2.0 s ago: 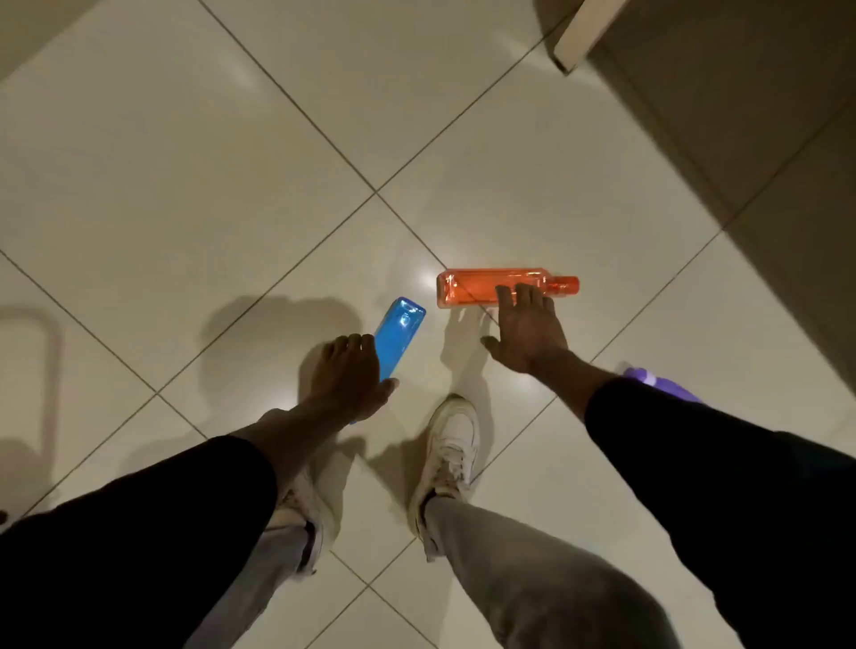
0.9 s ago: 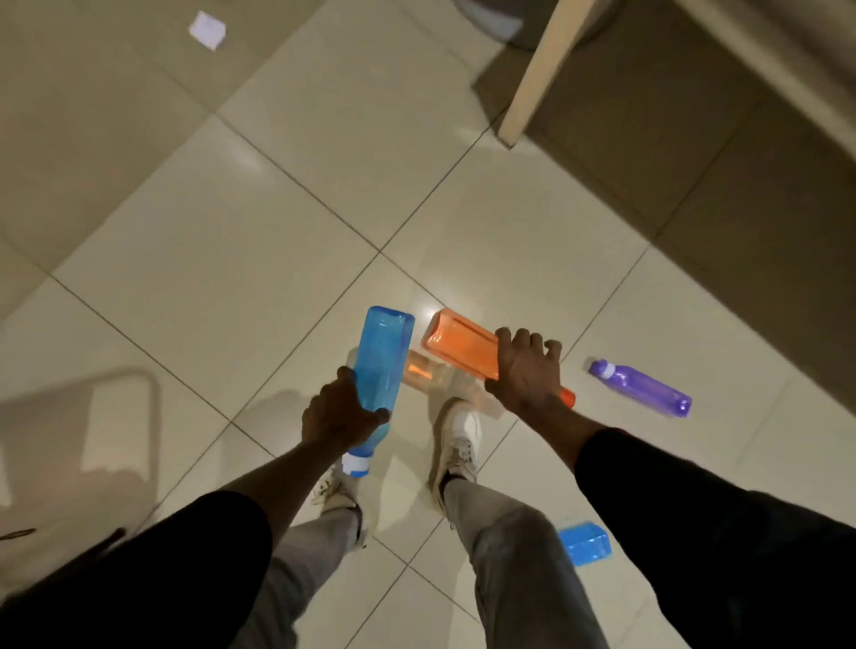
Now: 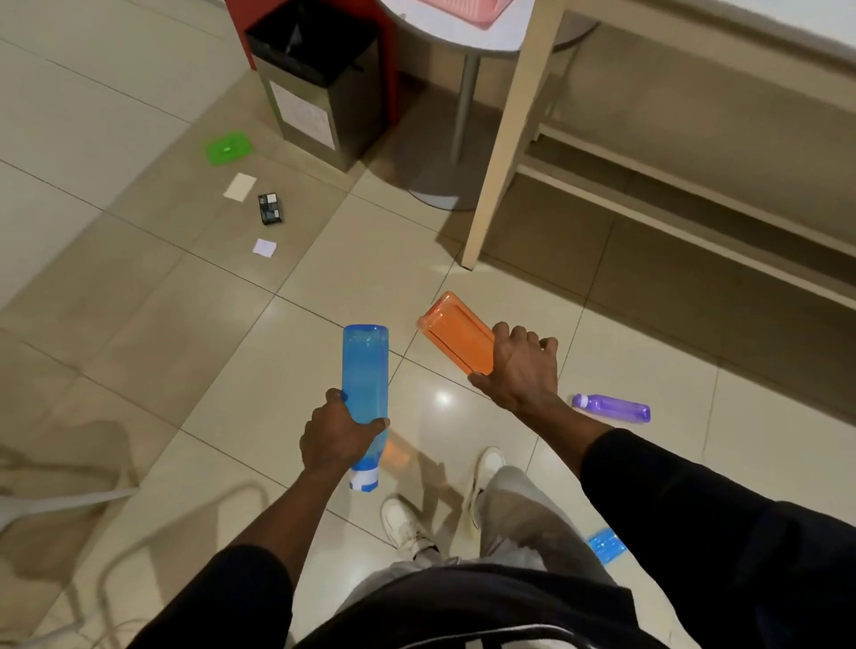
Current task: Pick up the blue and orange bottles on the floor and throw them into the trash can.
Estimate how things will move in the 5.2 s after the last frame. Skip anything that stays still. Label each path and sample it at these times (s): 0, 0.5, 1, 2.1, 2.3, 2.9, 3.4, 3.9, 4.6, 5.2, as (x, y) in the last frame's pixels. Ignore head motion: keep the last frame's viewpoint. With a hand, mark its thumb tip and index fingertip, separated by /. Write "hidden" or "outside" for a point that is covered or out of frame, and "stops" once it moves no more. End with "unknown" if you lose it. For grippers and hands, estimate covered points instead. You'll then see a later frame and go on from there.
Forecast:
blue rectangular bottle: (365, 399) (338, 359) (302, 255) (255, 133) (256, 105) (271, 59) (284, 48) (291, 46) (307, 59) (307, 59)
orange rectangular bottle: (483, 352) (456, 297) (413, 209) (346, 100) (341, 77) (344, 49) (338, 39) (331, 34) (321, 60) (321, 60)
left hand: (388, 419)/(342, 403) (360, 362)/(315, 350) (326, 242)/(281, 231) (252, 84)/(221, 76) (256, 51)/(224, 44) outside outside outside outside (297, 4)/outside
right hand: (472, 375)/(501, 337) (439, 305)/(472, 272) (402, 199)/(427, 169) (308, 47)/(338, 33) (307, 20)/(334, 10) outside outside outside outside outside

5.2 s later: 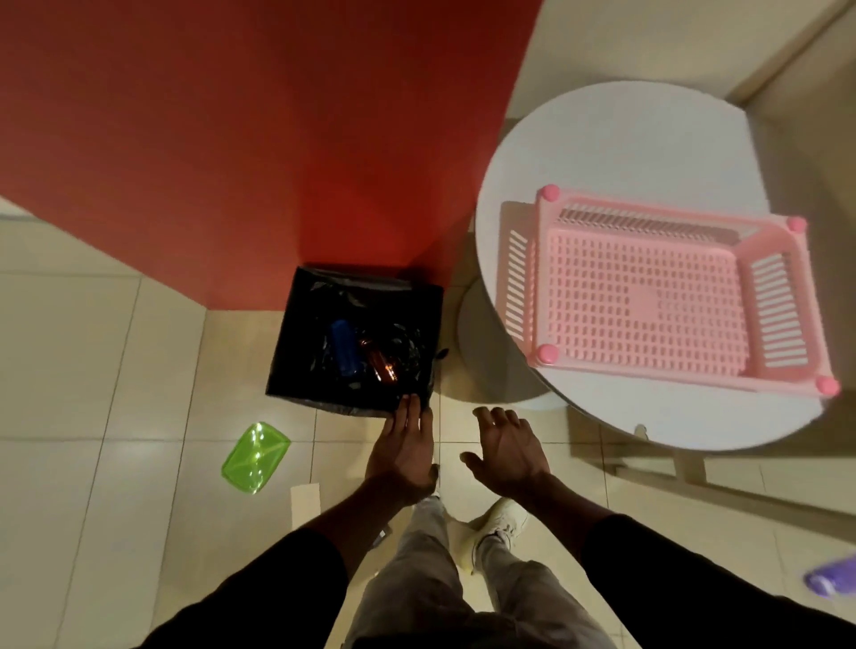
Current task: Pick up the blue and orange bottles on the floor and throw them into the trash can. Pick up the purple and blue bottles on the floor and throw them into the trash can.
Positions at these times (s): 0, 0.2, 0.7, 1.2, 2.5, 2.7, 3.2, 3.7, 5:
left hand: (441, 460)/(425, 399) (469, 479)/(465, 412) (593, 565)/(612, 492) outside outside outside outside outside outside
right hand: (462, 452)/(479, 413) (505, 480)/(529, 443) (648, 605)/(685, 580) outside outside outside outside outside outside

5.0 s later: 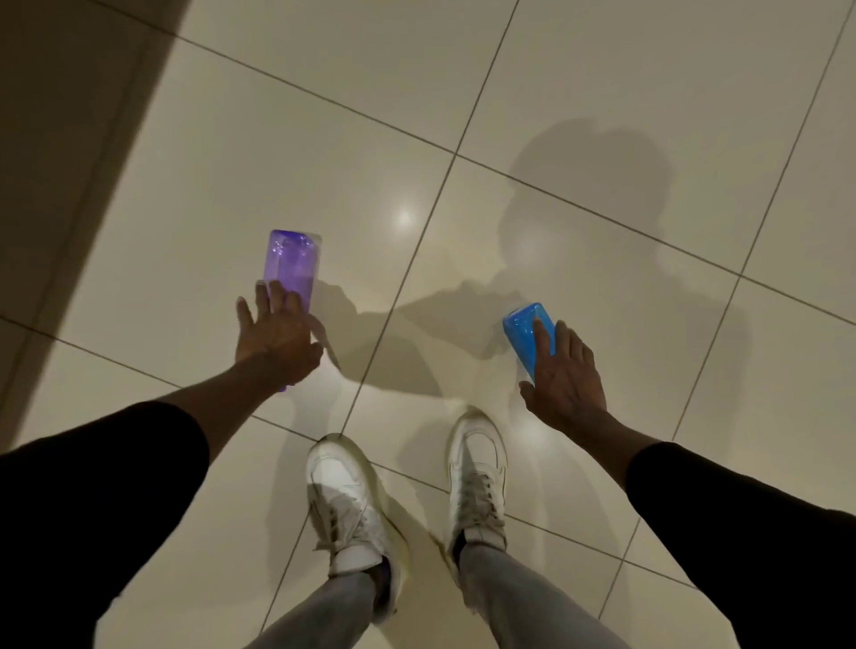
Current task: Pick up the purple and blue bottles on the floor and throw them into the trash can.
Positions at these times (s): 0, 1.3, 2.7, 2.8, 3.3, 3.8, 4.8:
purple rectangular bottle: (288, 292) (313, 455) outside outside outside outside outside
blue rectangular bottle: (538, 352) (584, 456) outside outside hidden outside outside
left hand: (319, 345)/(286, 295) outside/(180, 488) unknown
right hand: (521, 387)/(543, 327) (625, 575)/(652, 356) unknown

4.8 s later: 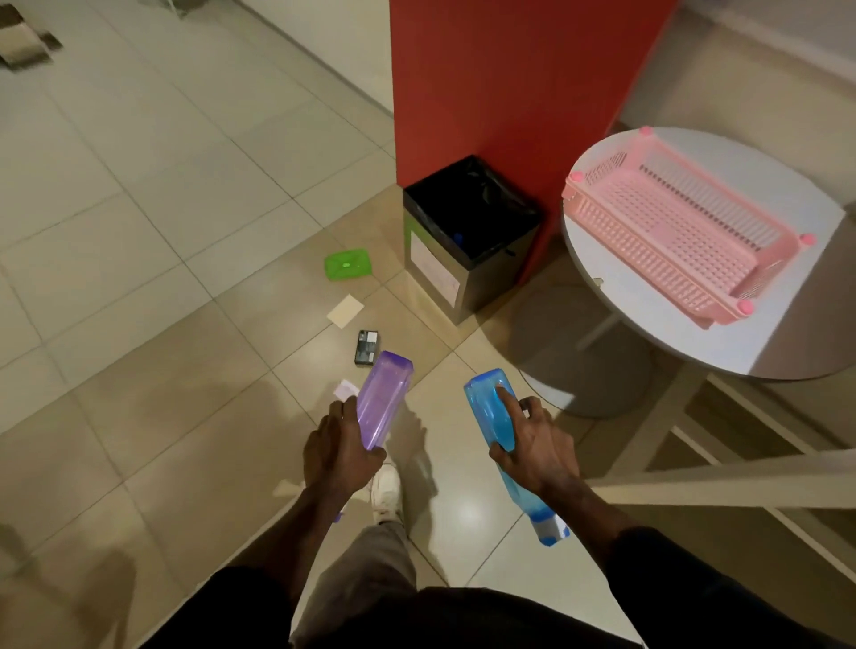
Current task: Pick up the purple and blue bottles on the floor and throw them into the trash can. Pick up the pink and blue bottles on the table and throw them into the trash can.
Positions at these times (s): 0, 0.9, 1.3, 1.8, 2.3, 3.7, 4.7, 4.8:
purple rectangular bottle: (373, 418) (397, 303) (417, 276) (436, 254) (450, 250) (450, 250) hidden hidden
blue rectangular bottle: (510, 446) (497, 325) (495, 305) (497, 273) (463, 248) (463, 248) hidden hidden
left hand: (383, 455)/(356, 406) (424, 249)/(407, 223) (444, 206)/(428, 184) (461, 166)/(445, 157) (459, 176)/(449, 162) (524, 291)/(570, 278) (667, 599)/(748, 623) (696, 635)/outside
right hand: (490, 441)/(506, 385) (489, 241)/(509, 202) (492, 200)/(511, 172) (491, 165)/(513, 143) (492, 177)/(509, 167) (537, 313)/(577, 335) outside outside

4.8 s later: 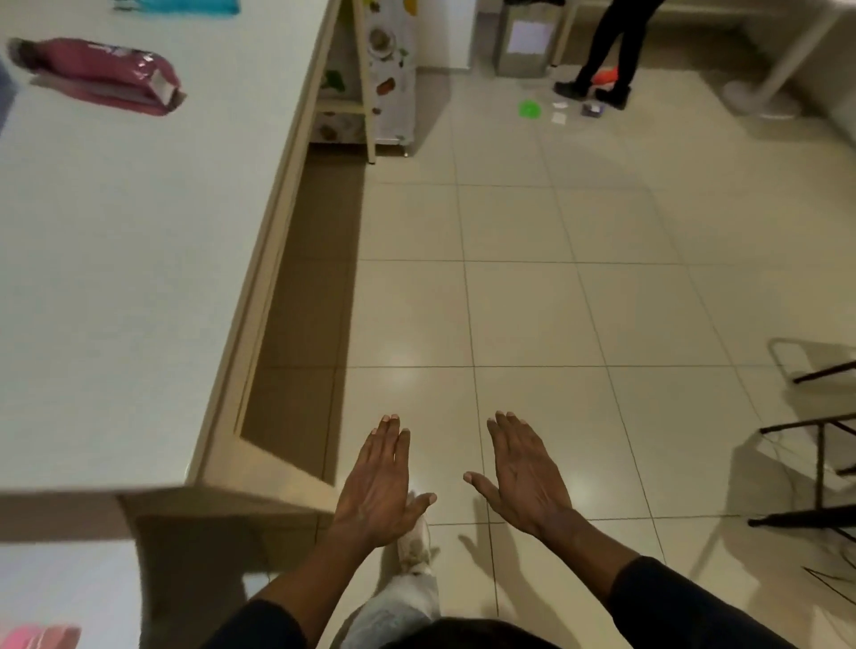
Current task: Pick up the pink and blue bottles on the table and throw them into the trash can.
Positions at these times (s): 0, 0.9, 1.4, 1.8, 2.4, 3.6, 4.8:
pink bottle with steel cap: (103, 71) (103, 71) (103, 71) (103, 71) (94, 49) (137, 62) (353, 178)
teal-blue curved bottle: (174, 5) (174, 5) (174, 5) (174, 5) (174, 5) (164, 1) (269, 135)
left hand: (439, 488)/(404, 425) (450, 272)/(410, 240) (386, 110)/(329, 74) (273, 61)/(205, 23) (149, 37)/(72, 28) (188, 54)/(115, 31) (392, 139)/(388, 136)
right hand: (468, 467)/(494, 418) (464, 256)/(475, 233) (385, 115)/(390, 88) (305, 45)/(306, 18) outside outside (344, 61)/(294, 50)

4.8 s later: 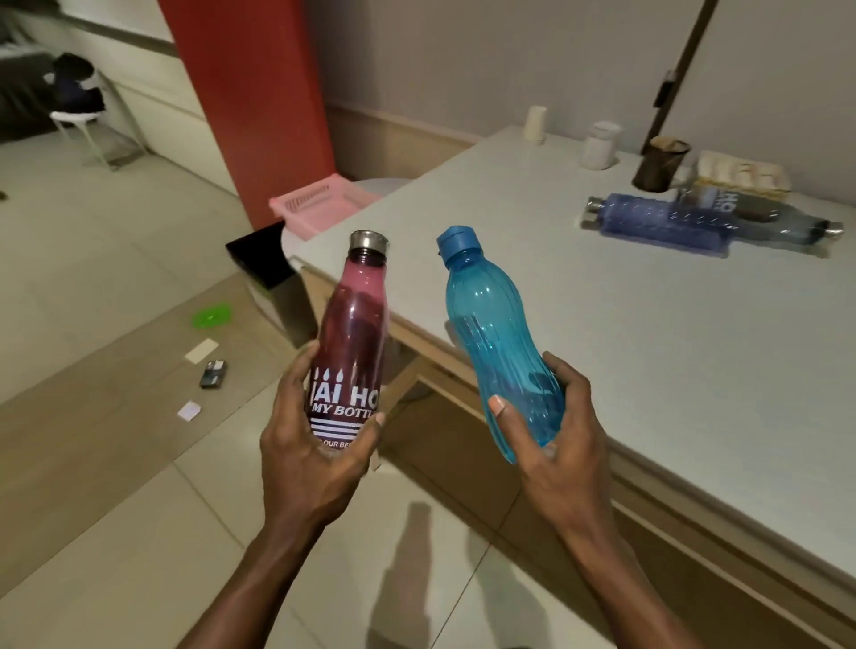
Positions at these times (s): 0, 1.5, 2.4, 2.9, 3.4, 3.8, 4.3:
pink bottle with steel cap: (350, 348) (155, 460) (161, 344) (196, 287) (241, 268) (260, 262) (269, 270)
teal-blue curved bottle: (500, 348) (260, 406) (234, 320) (257, 288) (281, 279) (297, 289) (291, 285)
left hand: (383, 421)/(316, 349) (149, 445)/(97, 424) (134, 315)/(114, 292) (181, 249)/(164, 231) (213, 226)/(209, 214) (231, 216)/(231, 210) (237, 225)/(235, 213)
right hand: (501, 401)/(545, 357) (209, 376)/(238, 362) (174, 265)/(203, 265) (214, 219)/(239, 230) (237, 207)/(255, 219) (252, 212)/(267, 226) (246, 223)/(268, 229)

